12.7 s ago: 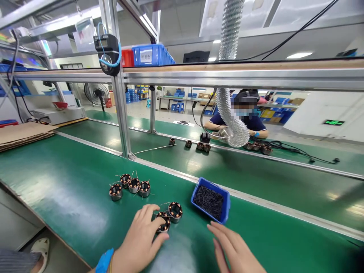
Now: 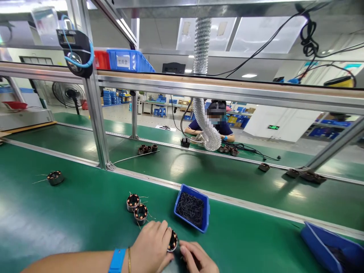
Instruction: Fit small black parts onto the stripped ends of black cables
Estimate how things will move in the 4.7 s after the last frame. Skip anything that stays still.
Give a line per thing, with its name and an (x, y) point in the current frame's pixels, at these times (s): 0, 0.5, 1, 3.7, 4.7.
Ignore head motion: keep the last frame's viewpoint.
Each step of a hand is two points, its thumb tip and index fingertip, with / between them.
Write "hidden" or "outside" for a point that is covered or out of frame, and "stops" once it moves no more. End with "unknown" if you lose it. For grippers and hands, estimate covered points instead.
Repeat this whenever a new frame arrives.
copper-wound stator with wire leads: (171, 240) (164, 206) stops
copper-wound stator with wire leads: (140, 214) (150, 231) (162, 254) (152, 219) (152, 219)
copper-wound stator with wire leads: (133, 202) (133, 202) (133, 202) (171, 268) (172, 267)
left hand: (173, 255)/(172, 233) (146, 229)/(148, 225) (158, 267)/(161, 263) outside (162, 272)/outside

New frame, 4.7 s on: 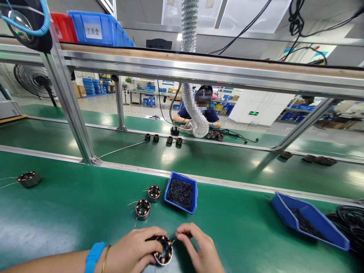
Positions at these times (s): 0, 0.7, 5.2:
left hand: (153, 257)/(165, 261) (154, 258)/(166, 261) (141, 212)/(157, 201)
right hand: (179, 232)/(177, 235) (181, 233)/(179, 242) unknown

